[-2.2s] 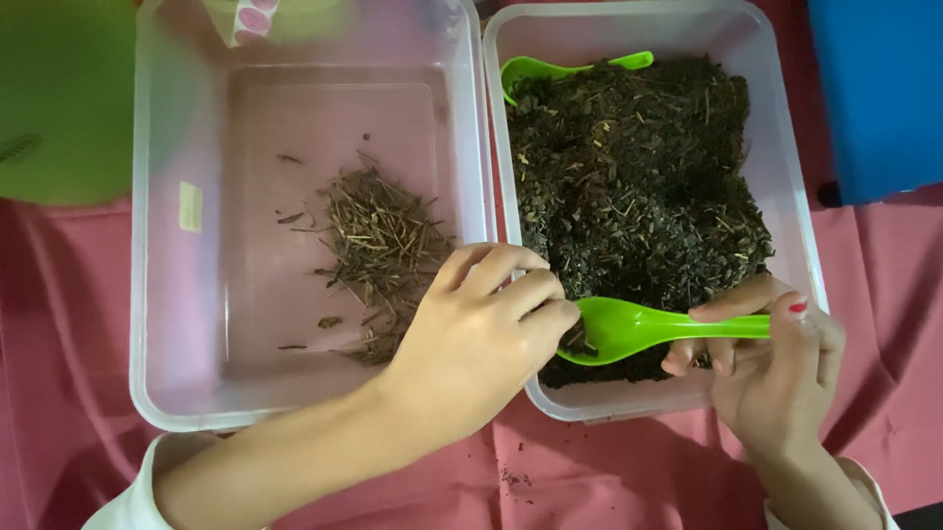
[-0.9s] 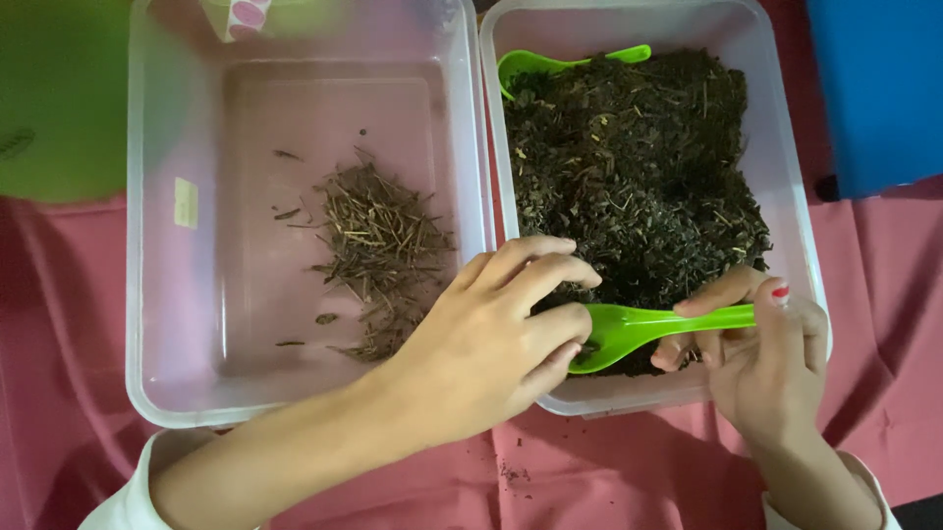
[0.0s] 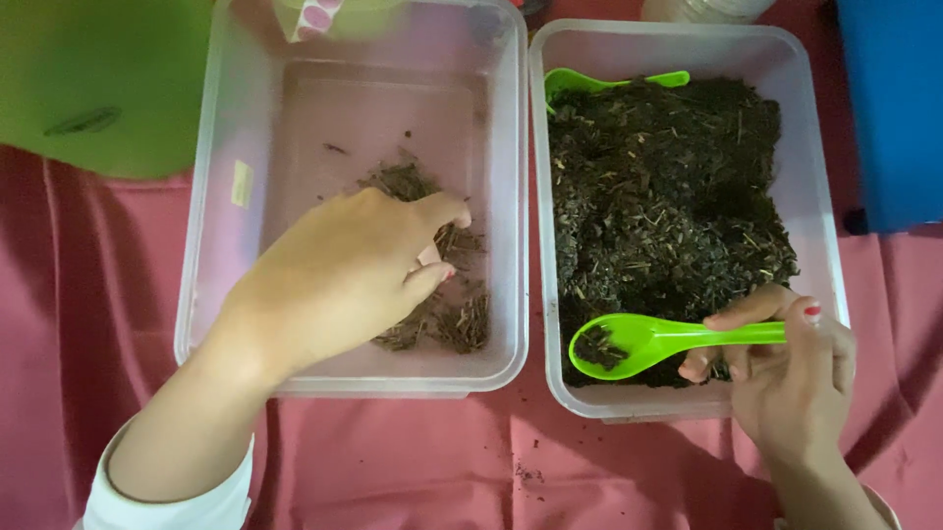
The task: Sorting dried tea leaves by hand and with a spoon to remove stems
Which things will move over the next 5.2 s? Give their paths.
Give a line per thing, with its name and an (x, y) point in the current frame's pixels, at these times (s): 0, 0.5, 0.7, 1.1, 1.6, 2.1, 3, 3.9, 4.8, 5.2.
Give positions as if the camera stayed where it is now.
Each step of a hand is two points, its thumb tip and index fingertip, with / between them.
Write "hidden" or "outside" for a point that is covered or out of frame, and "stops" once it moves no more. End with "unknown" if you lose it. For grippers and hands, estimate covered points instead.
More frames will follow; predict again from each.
left hand: (438, 272)/(458, 228) (572, 356)/(597, 323) (581, 364)/(605, 333) (588, 355)/(581, 344) (599, 344)/(593, 343) (621, 334)/(615, 335) (621, 361)/(618, 358) (574, 331)/(601, 321) (503, 293)/(497, 293) (606, 365)/(613, 371)
right hand: (802, 300)/(716, 335) (796, 296)/(713, 337) (799, 297)/(710, 337) (777, 303)/(714, 344) (785, 296)/(704, 332) (779, 298)/(708, 331) (782, 294)/(704, 332) (776, 295)/(703, 329) (792, 289)/(711, 328) (783, 293)/(711, 325)

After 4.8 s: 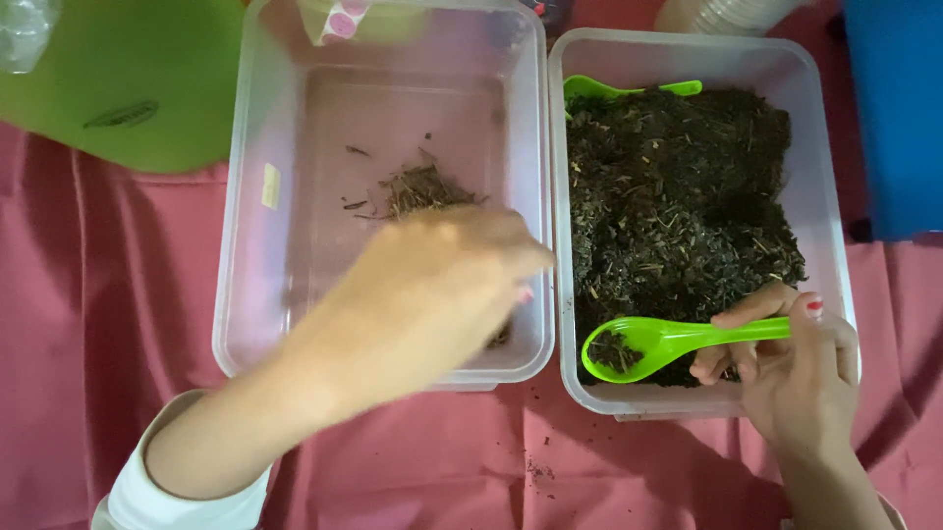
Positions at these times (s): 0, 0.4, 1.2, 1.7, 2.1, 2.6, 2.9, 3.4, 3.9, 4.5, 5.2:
left hand: (523, 292)/(517, 292) (623, 363)/(630, 369) (627, 344)/(622, 355) (607, 317)/(590, 328) (419, 250)/(444, 290) (385, 261)/(383, 281) (450, 269)/(500, 239) (611, 346)/(617, 361) (623, 336)/(626, 345) (555, 299)/(535, 325) (470, 270)/(449, 224)

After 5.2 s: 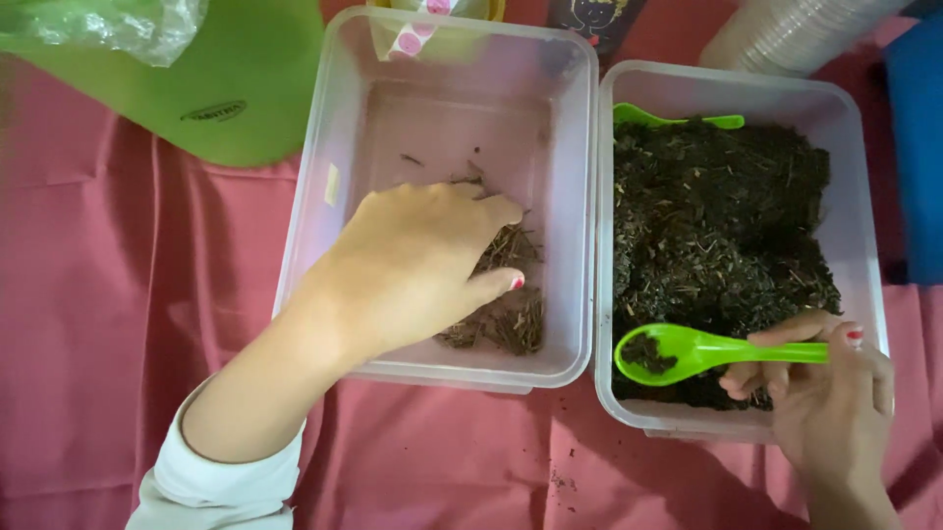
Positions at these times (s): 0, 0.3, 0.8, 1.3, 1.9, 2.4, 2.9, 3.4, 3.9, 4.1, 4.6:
green plastic spoon: (715, 349) (762, 340) (717, 364) (807, 309) (738, 354) (783, 347) (703, 407) (729, 353) (833, 312) (878, 319) (853, 300)
left hand: (513, 277)/(495, 233) (606, 355)/(626, 305) (619, 357)/(647, 262) (612, 354)/(644, 261) (616, 358)/(641, 262) (608, 392)/(649, 246) (600, 413)/(651, 256) (594, 410)/(647, 267) (597, 416)/(631, 266) stops
right hand: (842, 317)/(760, 352) (832, 385)/(792, 345) (730, 435)/(725, 390) (795, 352)/(787, 338) (735, 378)/(743, 383) (826, 385)/(783, 375) (723, 469)/(711, 426) (719, 380)/(730, 380) (847, 326)/(812, 340) (897, 349)/(857, 346) (865, 323)/(820, 328)

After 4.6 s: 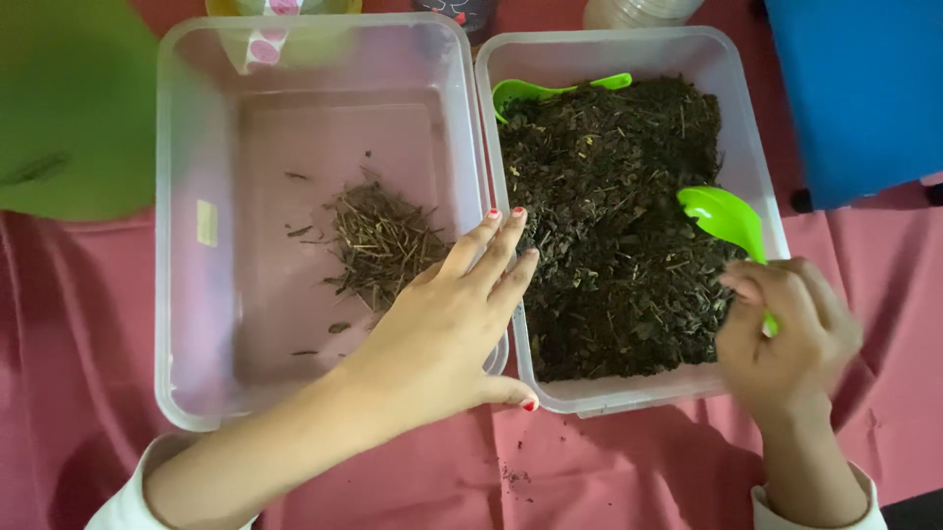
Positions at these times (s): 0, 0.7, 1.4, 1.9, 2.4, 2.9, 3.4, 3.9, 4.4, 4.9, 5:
green plastic spoon: (753, 249) (712, 225) (699, 239) (695, 243) (698, 251) (699, 249) (693, 243) (696, 240) (702, 237) (750, 244) (762, 242)
left hand: (531, 410)/(532, 253) (575, 379)/(532, 248) (572, 392)/(545, 268) (563, 376)/(544, 267) (559, 364)/(541, 265) (559, 363)/(542, 264) (554, 359)/(541, 265) (557, 361)/(546, 265) (555, 356)/(546, 252) (559, 361)/(556, 253) (558, 359)/(555, 257)
right hand: (766, 270)/(728, 281) (676, 272)/(677, 263) (659, 280)/(657, 273) (658, 286)/(659, 271) (657, 292)/(660, 287) (656, 291)/(660, 286) (647, 288)/(658, 284) (648, 284)/(658, 277) (678, 274)/(666, 269) (758, 272)/(738, 259) (784, 270)/(756, 258)

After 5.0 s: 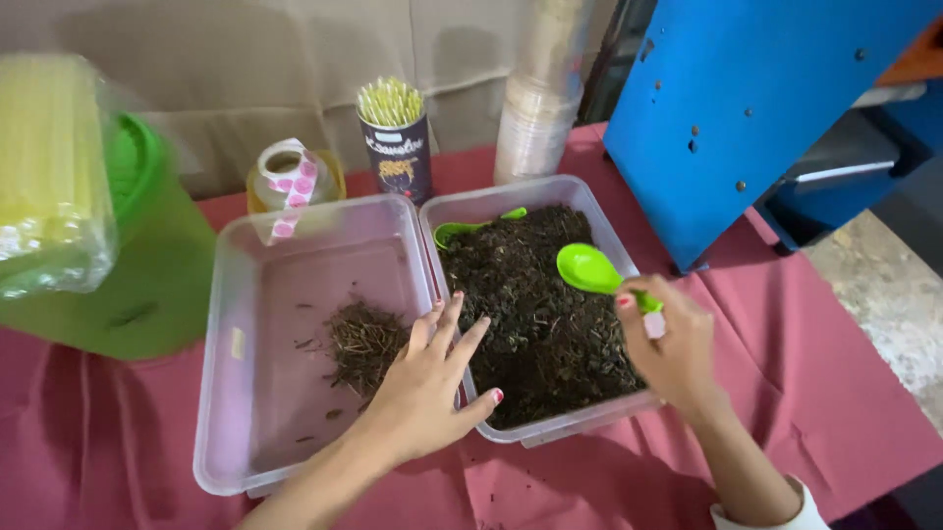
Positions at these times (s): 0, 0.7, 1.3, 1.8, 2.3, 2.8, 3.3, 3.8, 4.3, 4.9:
green plastic spoon: (611, 284) (597, 291) (583, 302) (584, 296) (583, 300) (577, 318) (552, 325) (555, 336) (554, 337) (547, 339)
left hand: (499, 396)/(485, 321) (503, 395)/(498, 328) (497, 395)/(492, 319) (500, 403)/(496, 338) (500, 406)/(498, 341) (482, 363)/(486, 328) (475, 346)/(462, 328) (489, 365)/(468, 359) (486, 364)/(466, 356) (478, 349)/(469, 354)
right hand: (624, 297)/(618, 297) (601, 268)/(605, 291) (637, 276)/(609, 296) (643, 277)/(614, 294) (637, 276)/(608, 300) (630, 287)/(603, 314) (610, 288)/(581, 314) (609, 300)/(583, 328) (611, 303)/(581, 326) (601, 303)/(574, 332)

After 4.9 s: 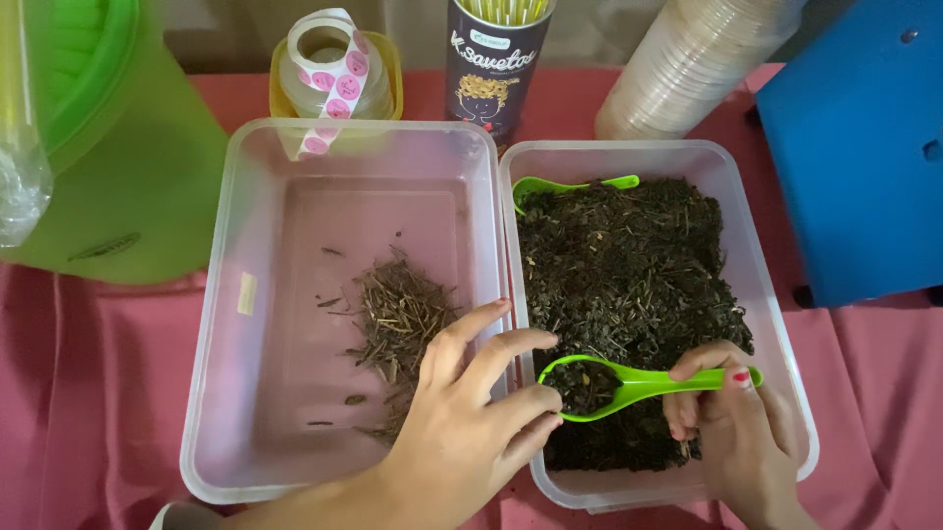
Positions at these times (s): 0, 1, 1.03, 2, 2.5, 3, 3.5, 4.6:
green plastic spoon: (637, 383) hidden hidden hidden (633, 365) (636, 365) (635, 371) (643, 358)
left hand: (557, 402)/(546, 411) (531, 402)/(528, 400) (527, 405)/(523, 404) (492, 389)/(470, 364) (525, 380)/(537, 354) (572, 407)/(590, 394) (598, 393)/(596, 395) (466, 343)/(438, 341)

